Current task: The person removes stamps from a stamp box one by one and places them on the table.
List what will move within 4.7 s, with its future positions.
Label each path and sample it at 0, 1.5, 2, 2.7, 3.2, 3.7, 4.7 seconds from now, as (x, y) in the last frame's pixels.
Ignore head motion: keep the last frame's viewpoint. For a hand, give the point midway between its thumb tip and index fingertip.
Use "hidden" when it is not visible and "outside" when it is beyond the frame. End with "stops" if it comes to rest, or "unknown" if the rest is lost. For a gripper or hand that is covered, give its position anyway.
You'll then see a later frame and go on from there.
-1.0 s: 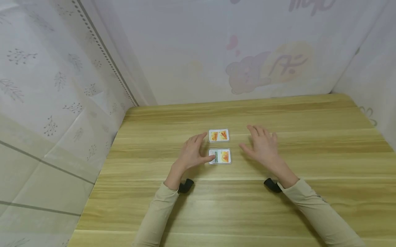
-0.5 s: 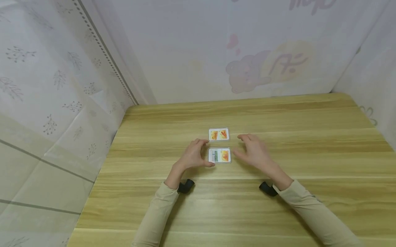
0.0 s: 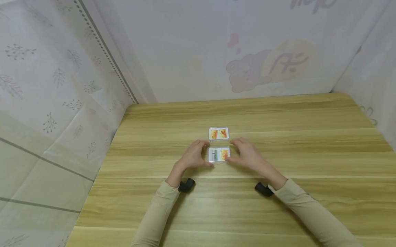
clear plastic box lid: (219, 154) (219, 154) (220, 154) (222, 149) (230, 147) (238, 147) (250, 148)
right hand: (224, 152) (219, 156) (219, 156) (226, 152) (233, 150) (239, 150) (251, 149)

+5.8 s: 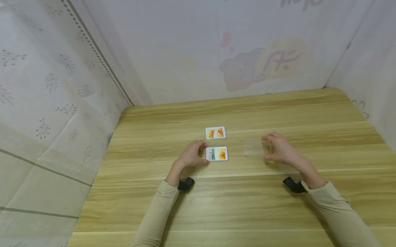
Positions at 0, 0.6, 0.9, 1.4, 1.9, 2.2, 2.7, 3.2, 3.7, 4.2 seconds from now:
clear plastic box lid: (257, 148) (262, 149) (264, 149) (269, 151) stops
right hand: (259, 148) (264, 150) (266, 150) (271, 152) (274, 152) (274, 152) (274, 152) (274, 153) (272, 151) (264, 147)

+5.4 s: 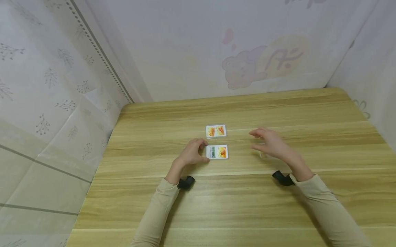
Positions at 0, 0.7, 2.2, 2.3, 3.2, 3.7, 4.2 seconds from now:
right hand: (247, 141) (237, 141) (220, 146) (220, 147) (217, 150) stops

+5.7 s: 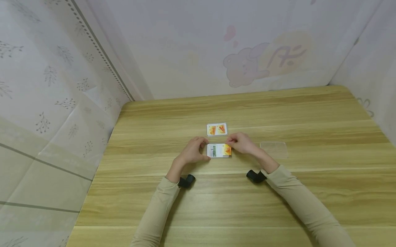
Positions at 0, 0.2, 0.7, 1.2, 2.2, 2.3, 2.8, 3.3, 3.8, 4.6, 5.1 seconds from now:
yellow and orange stamp: (227, 150) (228, 149) (232, 148) (235, 148) (245, 147) (247, 147) (250, 148) stops
right hand: (223, 144) (224, 144) (228, 143) (232, 143) (242, 141) (243, 141) (246, 142) (247, 144) (248, 143) (247, 141) (243, 139)

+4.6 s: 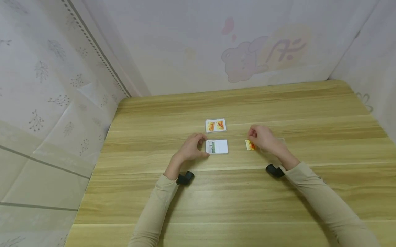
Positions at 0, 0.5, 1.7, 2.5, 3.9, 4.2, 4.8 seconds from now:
right hand: (246, 137) (242, 136) (229, 137) (223, 138) (211, 140) (209, 142) (207, 145)

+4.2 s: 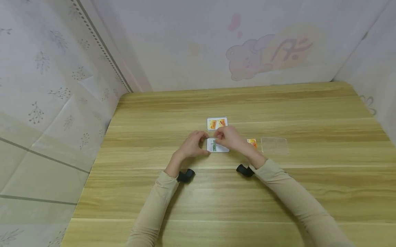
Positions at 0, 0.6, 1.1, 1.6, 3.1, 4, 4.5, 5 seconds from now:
white and green stamp: (213, 145) (213, 145) (213, 145) (213, 145) (212, 144) (217, 142) (221, 140) (225, 140)
right hand: (210, 140) (208, 143) (209, 142) (209, 143) (209, 140) (214, 135) (218, 135) (222, 134)

